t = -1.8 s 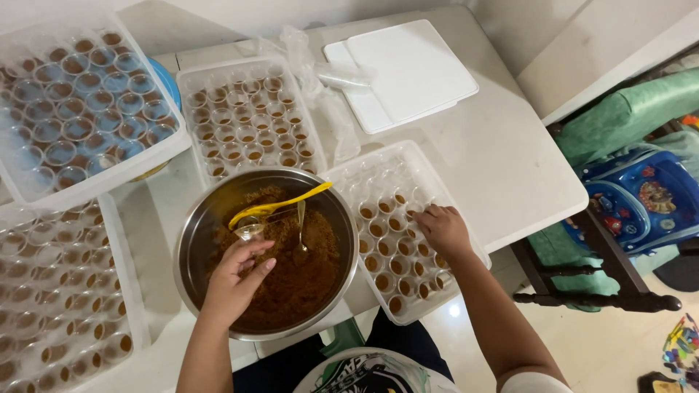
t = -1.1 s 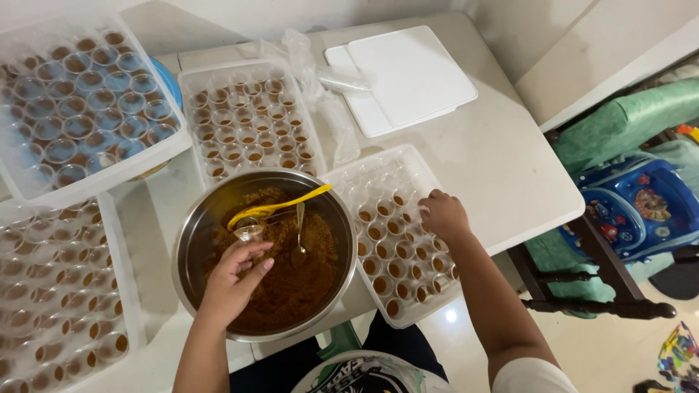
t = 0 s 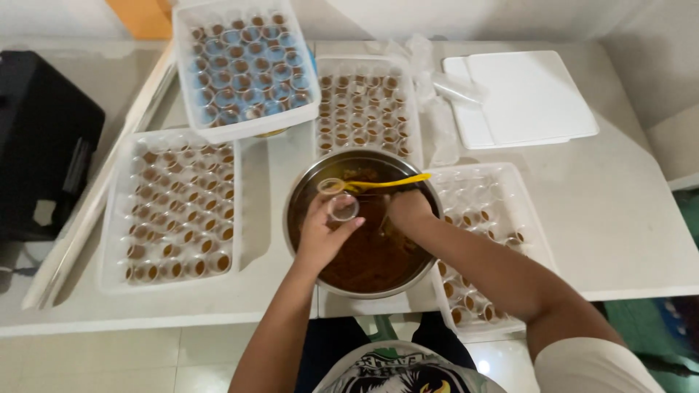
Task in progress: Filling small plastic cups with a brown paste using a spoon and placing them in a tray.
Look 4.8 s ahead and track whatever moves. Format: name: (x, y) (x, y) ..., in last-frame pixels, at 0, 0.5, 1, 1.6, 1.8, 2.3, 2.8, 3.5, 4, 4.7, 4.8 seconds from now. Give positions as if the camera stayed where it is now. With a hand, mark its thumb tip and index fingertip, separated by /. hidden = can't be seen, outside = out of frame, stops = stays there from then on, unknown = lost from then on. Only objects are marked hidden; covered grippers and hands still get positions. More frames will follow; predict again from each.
metal spoon: (384, 222) (376, 237) (385, 226) (396, 199) (372, 202) (380, 211) (388, 192) (401, 205) stops
small clear plastic cup: (331, 188) (332, 186) (329, 188) (331, 191) (342, 193) (344, 192) (344, 192) (372, 218) (370, 228) stops
small clear plastic cup: (343, 207) (344, 207) (345, 209) (349, 212) (357, 213) (356, 216) (356, 218) (370, 229) (369, 238) stops
left hand: (358, 219)/(348, 201) (360, 221)/(352, 202) (359, 220)/(350, 201) (359, 222)/(348, 201) (366, 230)/(354, 202) (366, 232)/(359, 205) (367, 232)/(362, 207) (376, 250)/(383, 228) (375, 253)/(374, 208) (373, 246)/(371, 216) (370, 247)/(366, 216)
right hand: (395, 208)/(391, 198) (384, 239)/(381, 238) (406, 220)/(395, 216) (424, 198)/(413, 193) (404, 203)/(390, 198) (407, 212)/(391, 205) (417, 205)/(408, 201) (392, 225)/(382, 219) (372, 255)/(378, 227) (374, 250)/(378, 216) (373, 252)/(375, 218)

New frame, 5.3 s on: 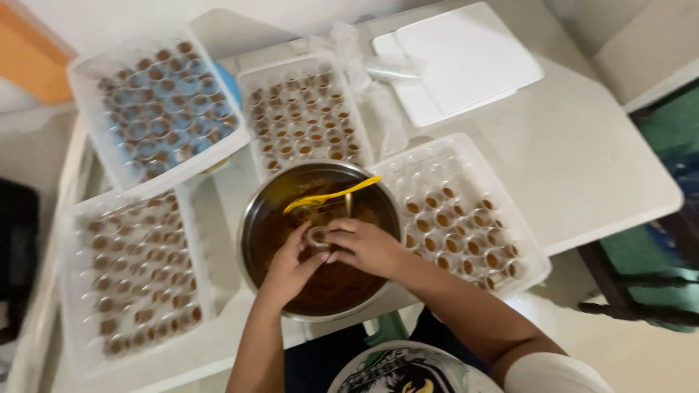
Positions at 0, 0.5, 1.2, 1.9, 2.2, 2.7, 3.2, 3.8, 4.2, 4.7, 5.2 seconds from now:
metal spoon: (348, 206) (348, 206) (348, 206) (348, 206) (348, 206) (348, 206) (348, 227) (353, 231) (335, 242) (320, 214) (344, 202)
small clear plastic cup: (318, 236) (327, 249) (295, 224) (289, 224) (295, 222) (295, 216) (273, 213) (272, 214) (270, 214) (285, 213) (300, 215)
small clear plastic cup: (319, 242) (345, 209) (449, 188) (464, 196) (464, 196) hidden hidden hidden hidden hidden hidden
small clear plastic cup: hidden hidden hidden hidden (480, 181) (420, 198) (292, 230) (291, 228) (290, 228) (306, 230) (313, 241)
left hand: (325, 255)/(311, 223) (331, 264)/(327, 239) (305, 240)/(309, 231) (302, 241)/(307, 229) (298, 242)/(308, 230) (319, 243)/(315, 222) (312, 233)/(297, 217) (312, 234)/(294, 218) (312, 235)/(294, 216) (320, 239)/(302, 216) (329, 254)/(320, 229)
right hand: (331, 264)/(324, 237) (356, 223)/(348, 220) (458, 194)/(453, 182) (475, 199)/(471, 194) (483, 187)/(473, 180) (415, 203)/(410, 193) (352, 208)/(342, 198) (367, 221)/(369, 218) (356, 229)/(351, 228) (344, 208)/(343, 204) (367, 205)/(363, 194)

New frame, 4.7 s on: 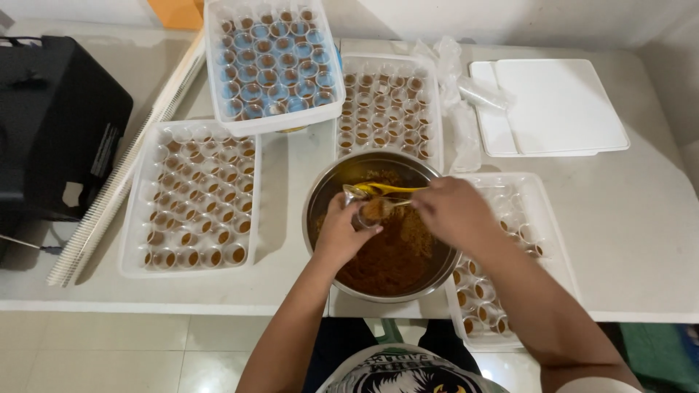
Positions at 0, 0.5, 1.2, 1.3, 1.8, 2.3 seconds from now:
metal spoon: (393, 205) (414, 203) (415, 216) (415, 216) hidden hidden
small clear plastic cup: (354, 194) (371, 200) (383, 230) (380, 229) (386, 227) (384, 224)
small clear plastic cup: (367, 216) (375, 229) (381, 238) stops
left hand: (379, 229)/(367, 203) (387, 245)/(385, 220) (391, 253)/(396, 241) (391, 251)/(393, 241) (385, 252)/(387, 214) (382, 247)/(381, 212)
right hand: (417, 208)/(415, 203) (435, 212)/(434, 201) (376, 271)/(384, 235) (378, 259)/(387, 233) (383, 253)/(390, 218) (386, 249)/(393, 218)

